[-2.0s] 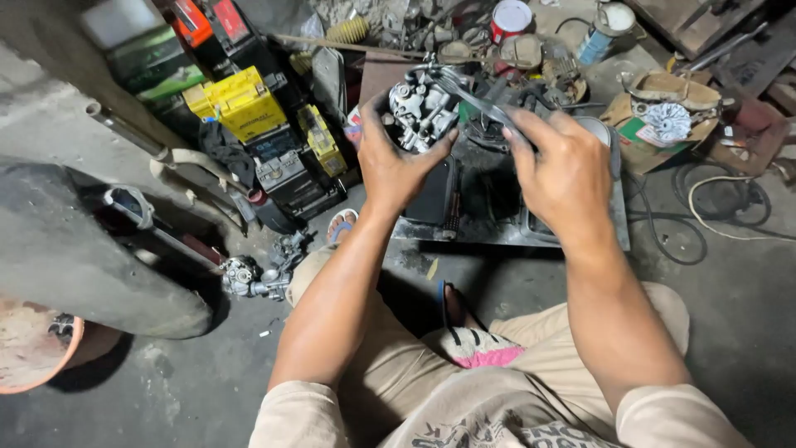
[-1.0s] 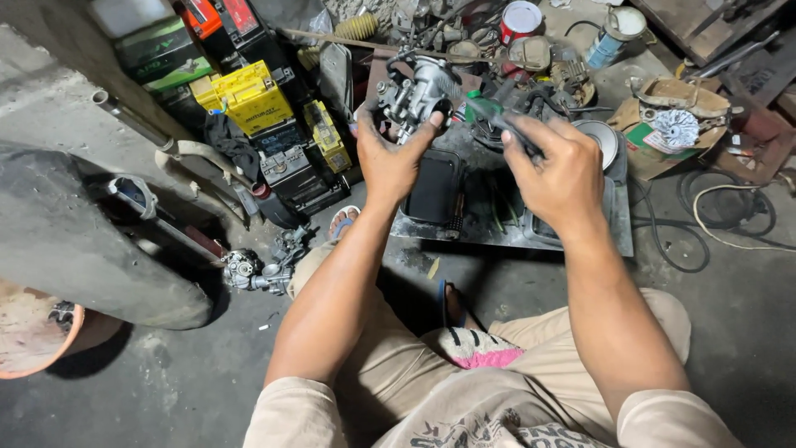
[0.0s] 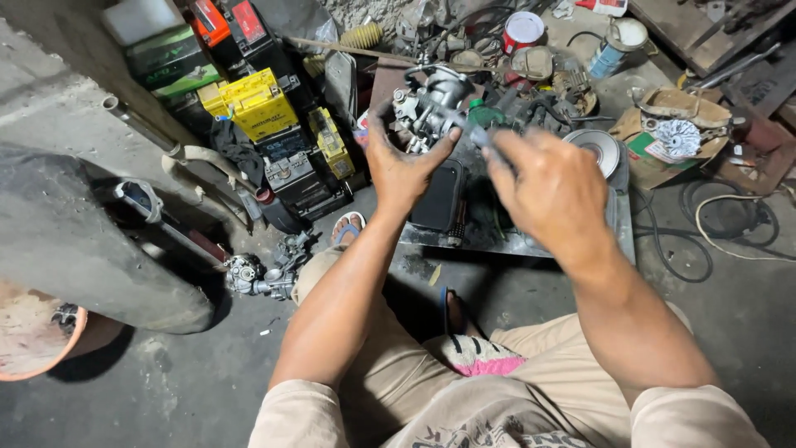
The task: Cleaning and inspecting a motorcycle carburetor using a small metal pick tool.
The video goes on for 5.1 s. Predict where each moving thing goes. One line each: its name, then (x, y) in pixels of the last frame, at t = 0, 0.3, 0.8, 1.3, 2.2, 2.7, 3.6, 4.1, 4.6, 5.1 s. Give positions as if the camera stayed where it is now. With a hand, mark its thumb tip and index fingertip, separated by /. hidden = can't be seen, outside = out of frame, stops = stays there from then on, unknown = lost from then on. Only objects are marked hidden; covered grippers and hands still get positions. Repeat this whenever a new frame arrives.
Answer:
silver motorcycle carburetor: (429, 107) (423, 108) (430, 109) (428, 113) (420, 100) (415, 97) (427, 92) (412, 81) (415, 93) (419, 99)
small wire brush: (475, 133) (474, 121) (482, 119) (484, 129) (461, 147) (472, 143) (471, 145) (478, 149) (468, 151) (463, 150)
left hand: (455, 132)/(395, 98) (460, 129)/(391, 96) (459, 137)/(392, 98) (463, 141)/(392, 97) (404, 107)/(384, 101) (424, 117)/(377, 105) (444, 118)/(385, 69) (417, 105)/(376, 70) (377, 97)/(371, 92) (378, 93)/(377, 95)
right hand: (491, 157)/(494, 143) (485, 146)/(489, 135) (495, 147)/(500, 132) (501, 156)/(502, 142) (478, 179)/(476, 171) (487, 170)/(486, 158) (485, 176)/(483, 166) (497, 178)/(496, 158) (484, 177)/(486, 167) (477, 171)/(474, 159)

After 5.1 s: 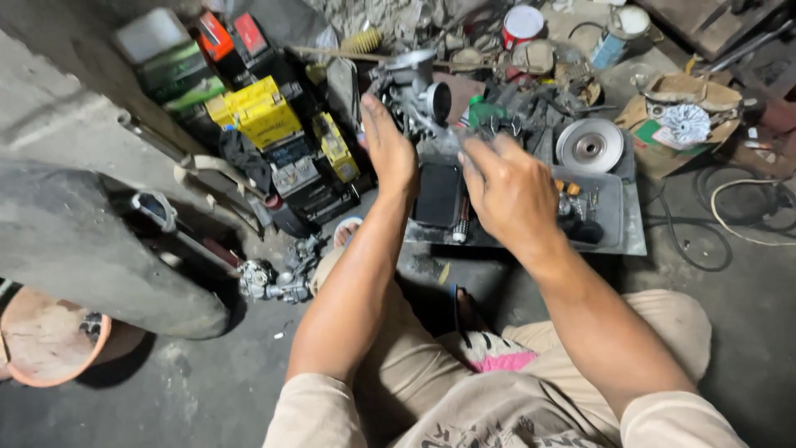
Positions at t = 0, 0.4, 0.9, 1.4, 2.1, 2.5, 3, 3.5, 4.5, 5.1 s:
silver motorcycle carburetor: (409, 92) (407, 95) (413, 101) (419, 101) (412, 98) (417, 101) (411, 94) (422, 100) (434, 93) (443, 97)
small wire brush: (453, 141) (450, 126) (459, 139) (468, 136) (459, 127) (459, 130) (470, 139) (475, 130) (484, 135) (489, 137)
left hand: (367, 88)/(368, 90) (370, 84)/(369, 89) (381, 92)/(375, 101) (392, 91)/(390, 96) (386, 99)/(385, 102) (390, 97)/(389, 103) (384, 95)/(382, 98) (394, 99)/(387, 102) (406, 85)/(393, 100) (420, 81)/(415, 91)
right hand: (468, 160)/(464, 149) (466, 146)/(457, 135) (478, 164)/(472, 153) (481, 160)/(479, 146) (474, 153)/(471, 137) (468, 148)/(465, 134) (483, 163)/(483, 148) (493, 150)/(488, 137) (499, 160)/(494, 143) (506, 163)/(503, 147)

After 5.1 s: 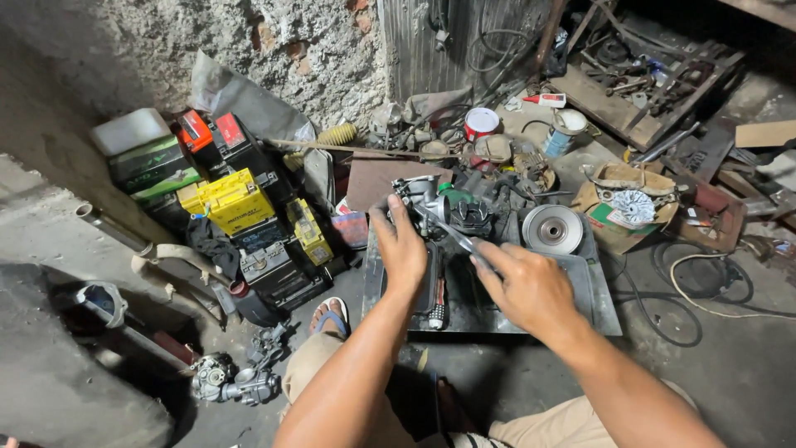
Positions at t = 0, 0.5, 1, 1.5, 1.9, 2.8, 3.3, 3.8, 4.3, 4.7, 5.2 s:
silver motorcycle carburetor: (418, 205) (414, 206) (397, 202) (397, 206) (394, 209) (402, 220) (400, 216) (401, 215) (402, 214) (398, 208) (396, 203)
small wire brush: (463, 241) (460, 249) (457, 251) (449, 249) (438, 235) (436, 236) (447, 246) (445, 240) (448, 234) stops
left hand: (396, 194)/(391, 199) (382, 196)/(379, 202) (360, 194)/(355, 201) (362, 191)/(356, 198) (363, 199)/(359, 205) (374, 200)/(365, 215) (369, 202)/(364, 216) (372, 201)/(366, 217) (374, 199)/(367, 214) (422, 203)/(371, 207) (431, 208)/(383, 206)
right hand: (481, 266)/(476, 250) (478, 271)/(474, 257) (475, 275)/(469, 261) (469, 276)/(466, 257) (461, 258)/(457, 244) (459, 257)/(454, 242) (467, 264)/(460, 251) (467, 262)/(461, 245) (470, 256)/(463, 242) stops

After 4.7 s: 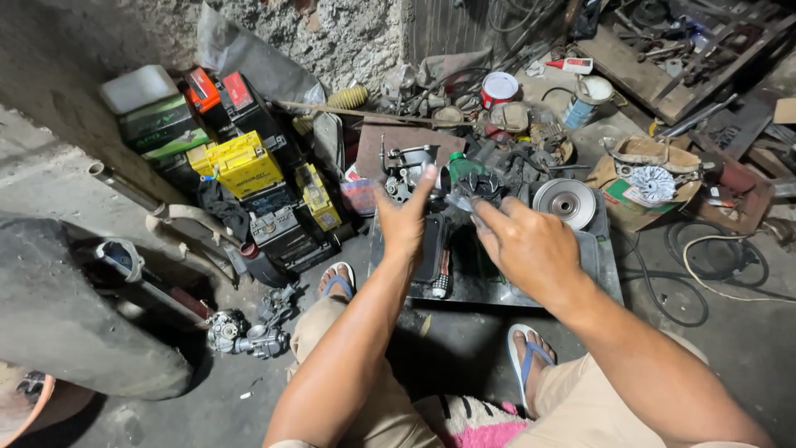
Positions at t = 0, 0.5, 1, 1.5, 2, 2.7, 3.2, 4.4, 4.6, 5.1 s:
silver motorcycle carburetor: (412, 175) (410, 170) (415, 174) (420, 172) (434, 163) (437, 155) (436, 157) (453, 170) (444, 164) (432, 169)
small wire brush: (463, 204) (466, 206) (473, 206) (472, 200) (491, 191) (503, 193) (525, 169) (517, 174) (500, 193) (464, 220)
left hand: (438, 170)/(383, 174) (447, 176)/(395, 172) (454, 185)/(395, 171) (463, 193)/(399, 172) (464, 188)/(424, 166) (472, 190)/(419, 153) (463, 185)/(401, 161) (409, 172)/(412, 156) (419, 171)/(415, 162) (382, 171)/(434, 153)
right hand: (484, 226)/(478, 209) (485, 230)/(483, 212) (491, 229)/(484, 212) (495, 225)/(490, 208) (512, 210)/(518, 194) (528, 211)/(527, 191) (550, 188)/(554, 180) (539, 177)/(553, 170) (524, 211)/(522, 192) (488, 249)/(480, 233)

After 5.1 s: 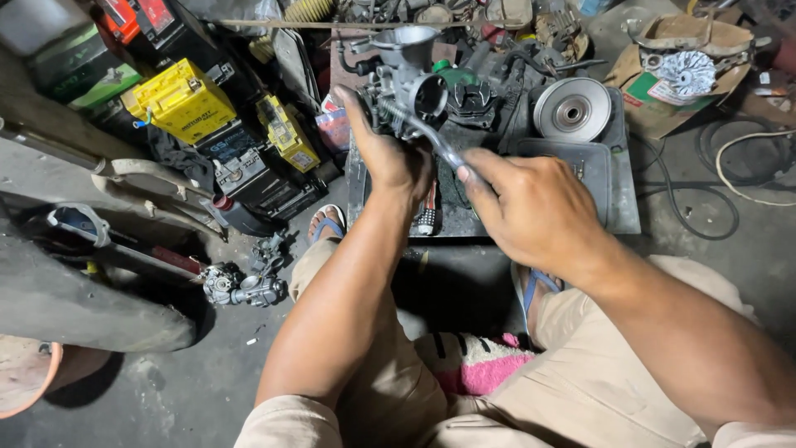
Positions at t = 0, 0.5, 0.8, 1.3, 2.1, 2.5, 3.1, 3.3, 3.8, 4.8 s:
silver motorcycle carburetor: (402, 83) (400, 81) (404, 85) (400, 88) (401, 83) (401, 82) (400, 82) (405, 81) (393, 80) (412, 44)
small wire brush: (443, 148) (447, 143) (443, 135) (439, 147) (447, 151) (445, 148) (452, 155) (448, 150) (447, 150) (484, 111)
left hand: (338, 92)/(403, 61) (345, 93)/(378, 68) (350, 94)/(388, 72) (354, 103)/(380, 79) (348, 91)/(362, 87) (347, 92)/(355, 84) (346, 105)/(370, 81) (353, 108)/(370, 87) (344, 109)/(361, 86) (366, 49)/(393, 27)
right hand: (474, 182)/(465, 163) (475, 172)/(477, 164) (476, 164)/(474, 143) (465, 182)/(468, 172) (474, 185)/(472, 172) (474, 186)/(475, 166) (477, 191)/(491, 181) (472, 182)/(482, 173) (473, 180)/(475, 181) (516, 135)/(526, 122)

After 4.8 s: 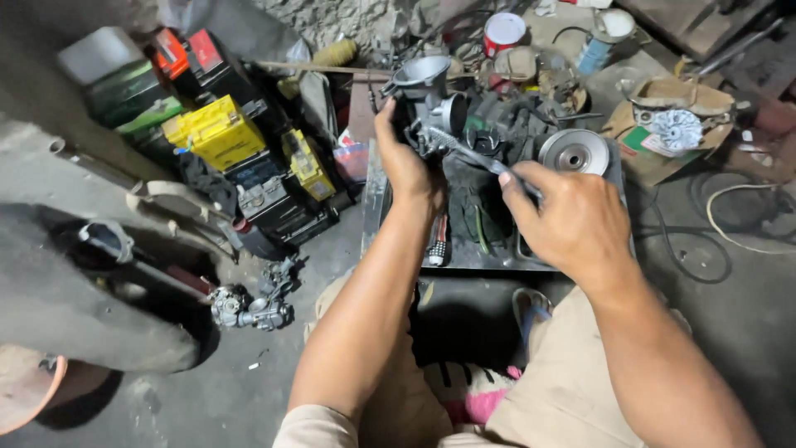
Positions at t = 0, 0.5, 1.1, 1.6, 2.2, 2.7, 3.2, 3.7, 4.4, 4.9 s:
silver motorcycle carburetor: (424, 105) (419, 101) (415, 105) (416, 108) (411, 106) (410, 108) (421, 112) (421, 114) (460, 130) (460, 132)
small wire brush: (485, 162) (476, 151) (484, 157) (479, 160) (478, 159) (478, 166) (472, 160) (486, 139) (531, 130) (524, 127)
left hand: (386, 107)/(409, 90) (393, 97)/(417, 90) (355, 117)/(379, 89) (355, 119)/(365, 103) (349, 123)/(358, 103) (349, 122)/(364, 95) (364, 124)/(382, 98) (366, 109)/(365, 113) (411, 95)/(428, 86) (407, 97)/(453, 93)
right hand: (513, 183)/(521, 172) (490, 167)/(502, 163) (503, 172)/(506, 160) (494, 178)/(498, 164) (495, 176)/(498, 160) (492, 185)/(498, 170) (484, 174)/(490, 160) (500, 166)/(503, 150) (541, 129)/(560, 127) (534, 129)/(550, 125)

